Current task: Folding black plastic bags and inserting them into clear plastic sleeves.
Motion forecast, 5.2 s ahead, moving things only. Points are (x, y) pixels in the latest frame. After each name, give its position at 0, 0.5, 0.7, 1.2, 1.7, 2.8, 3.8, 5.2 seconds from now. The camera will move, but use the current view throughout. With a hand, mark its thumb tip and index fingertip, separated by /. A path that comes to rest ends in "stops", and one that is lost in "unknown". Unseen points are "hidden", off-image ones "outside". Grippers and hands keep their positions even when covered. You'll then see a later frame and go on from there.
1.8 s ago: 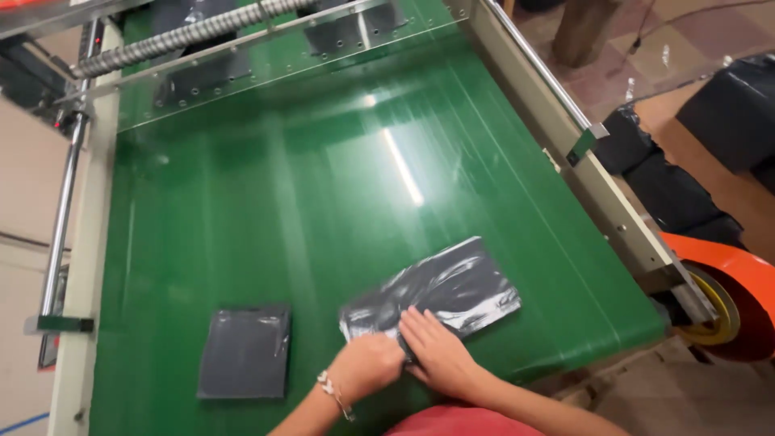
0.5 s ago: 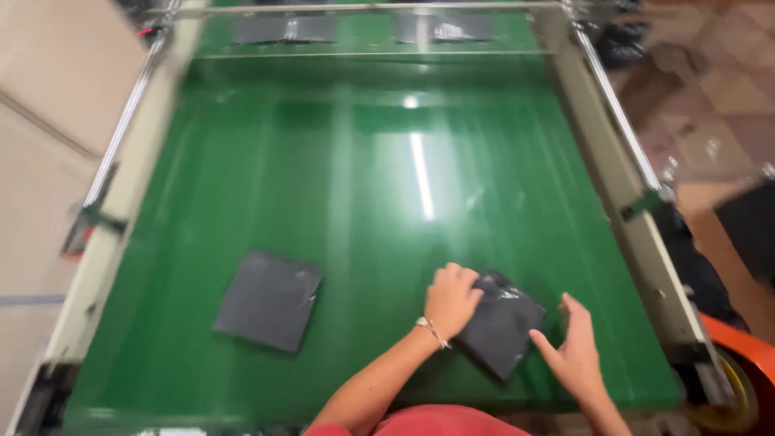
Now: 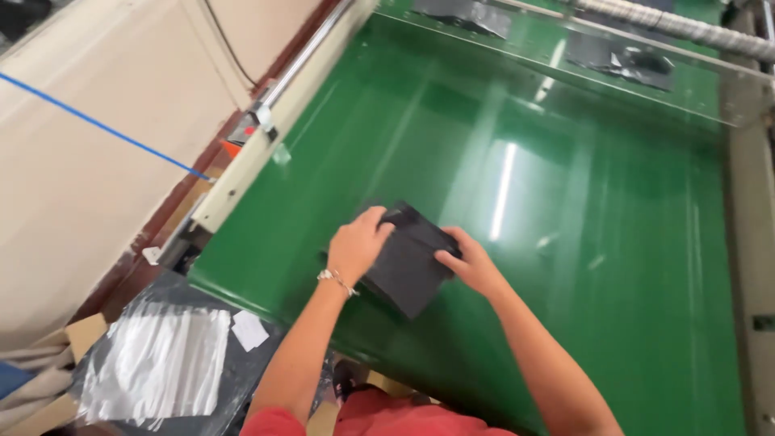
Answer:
folded black plastic bag bundle: (409, 258) (378, 242) (377, 239) (374, 237) (300, 279) (341, 289) (496, 347) (461, 281)
clear plastic sleeve: hidden hidden hidden hidden hidden (24, 368) (468, 247) (486, 248)
left hand: (390, 225)/(385, 212) (365, 209)/(355, 209) (370, 209)/(356, 210) (381, 219)/(358, 212) (269, 275)/(260, 266) (27, 372)/(29, 377) (455, 277)/(452, 283) (412, 269)/(413, 270)
right hand: (434, 256)/(436, 233) (409, 235)/(407, 220) (385, 256)/(376, 240) (354, 291)/(358, 259) (344, 279)/(345, 261) (365, 272)/(368, 268) (523, 356)/(522, 347) (489, 307)/(476, 286)

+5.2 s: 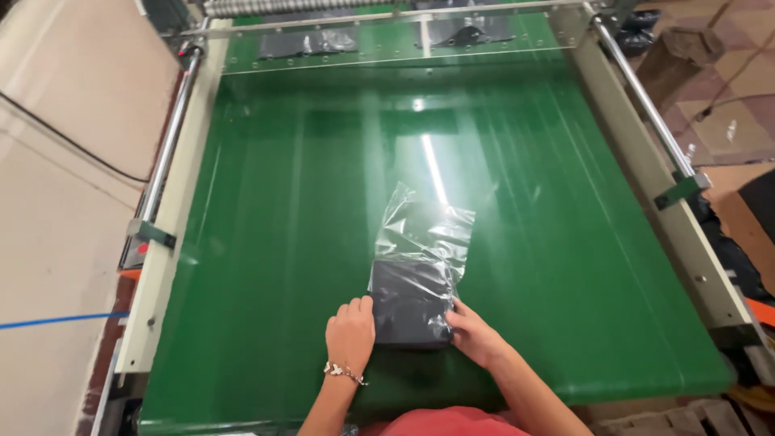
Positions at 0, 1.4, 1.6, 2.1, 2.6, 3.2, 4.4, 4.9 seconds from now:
folded black plastic bag bundle: (412, 303) (294, 276) (288, 286) (280, 287) stops
clear plastic sleeve: (420, 260) (308, 274) (297, 291) (300, 292) (300, 292) (300, 292) (299, 290) (291, 289)
small white paper label: hidden hidden hidden hidden hidden hidden (398, 314) (309, 290)
left hand: (365, 312)/(366, 313) (350, 329)/(347, 322) (335, 353)/(332, 349) outside (217, 432)/(211, 426) outside (342, 311)/(340, 317) (340, 319)/(335, 324)
right hand: (446, 315)/(430, 296) (333, 280)/(332, 268) (339, 282)/(333, 268) (401, 288)/(400, 279) (385, 304)/(383, 295) (372, 304)/(375, 296) (411, 320)/(412, 325) (319, 296)/(319, 296)

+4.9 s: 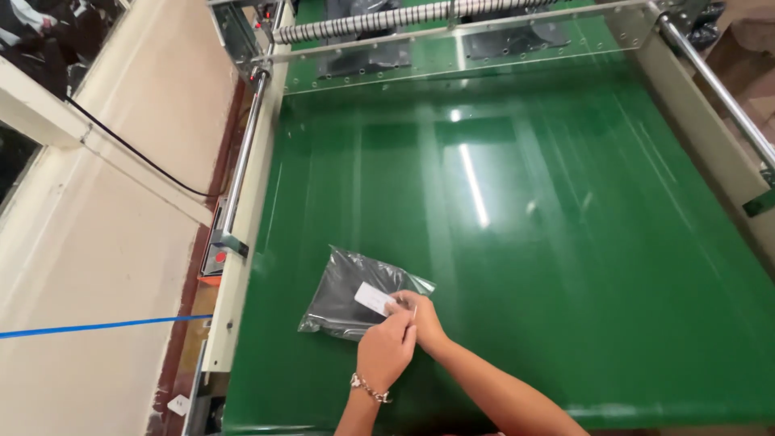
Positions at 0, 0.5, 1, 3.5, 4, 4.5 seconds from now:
folded black plastic bag bundle: (354, 297) (354, 297) (354, 297) outside outside outside
clear plastic sleeve: (363, 298) (354, 301) (349, 300) outside outside outside
small white paper label: (375, 299) (365, 277) (365, 277) outside outside outside
right hand: (388, 305)/(387, 305) (377, 304)/(376, 302) (384, 315)/(367, 295) outside outside outside

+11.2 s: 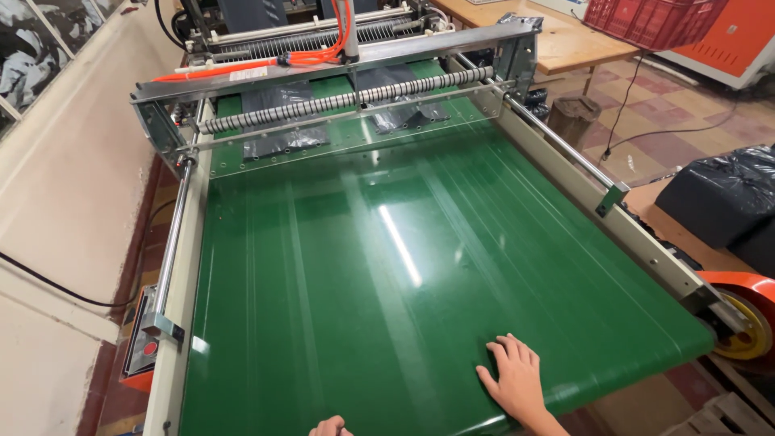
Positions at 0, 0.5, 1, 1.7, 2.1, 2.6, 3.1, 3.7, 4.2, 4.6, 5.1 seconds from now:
flat stack of black plastic bags: (400, 103) (400, 103) (400, 103) (400, 103) (400, 103) (400, 103) (400, 103) (400, 103) (400, 103) (503, 231) (512, 232)

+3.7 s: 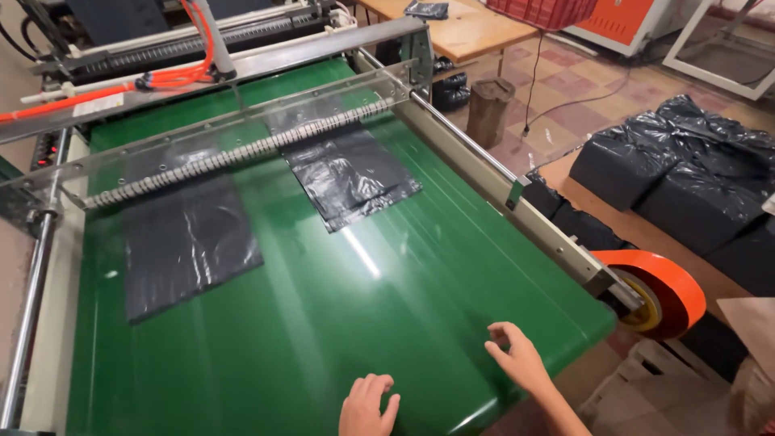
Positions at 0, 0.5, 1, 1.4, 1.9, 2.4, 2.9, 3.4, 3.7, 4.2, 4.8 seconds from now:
flat stack of black plastic bags: (345, 167) (345, 167) (404, 258) (410, 260) (414, 259) (409, 259) (400, 259) (408, 261) (414, 265) (435, 311) (411, 305)
left hand: (394, 396)/(392, 388) (434, 339)/(418, 323) (447, 288)/(427, 265) (473, 322)/(453, 287) (478, 325)/(475, 323) (485, 355)/(482, 354) (478, 364)/(460, 329) (450, 373)/(448, 350) (419, 369)/(420, 369) (413, 432)/(406, 431) (345, 307)/(347, 315)
right hand: (489, 344)/(488, 331) (509, 319)/(517, 306) (521, 316)/(535, 307) (517, 316)/(530, 302) (528, 319)/(536, 312) (503, 314)/(532, 302) (492, 283)/(496, 278) (500, 288)/(506, 272) (508, 286)/(498, 278) (547, 357)/(534, 351) (450, 249)/(459, 248)

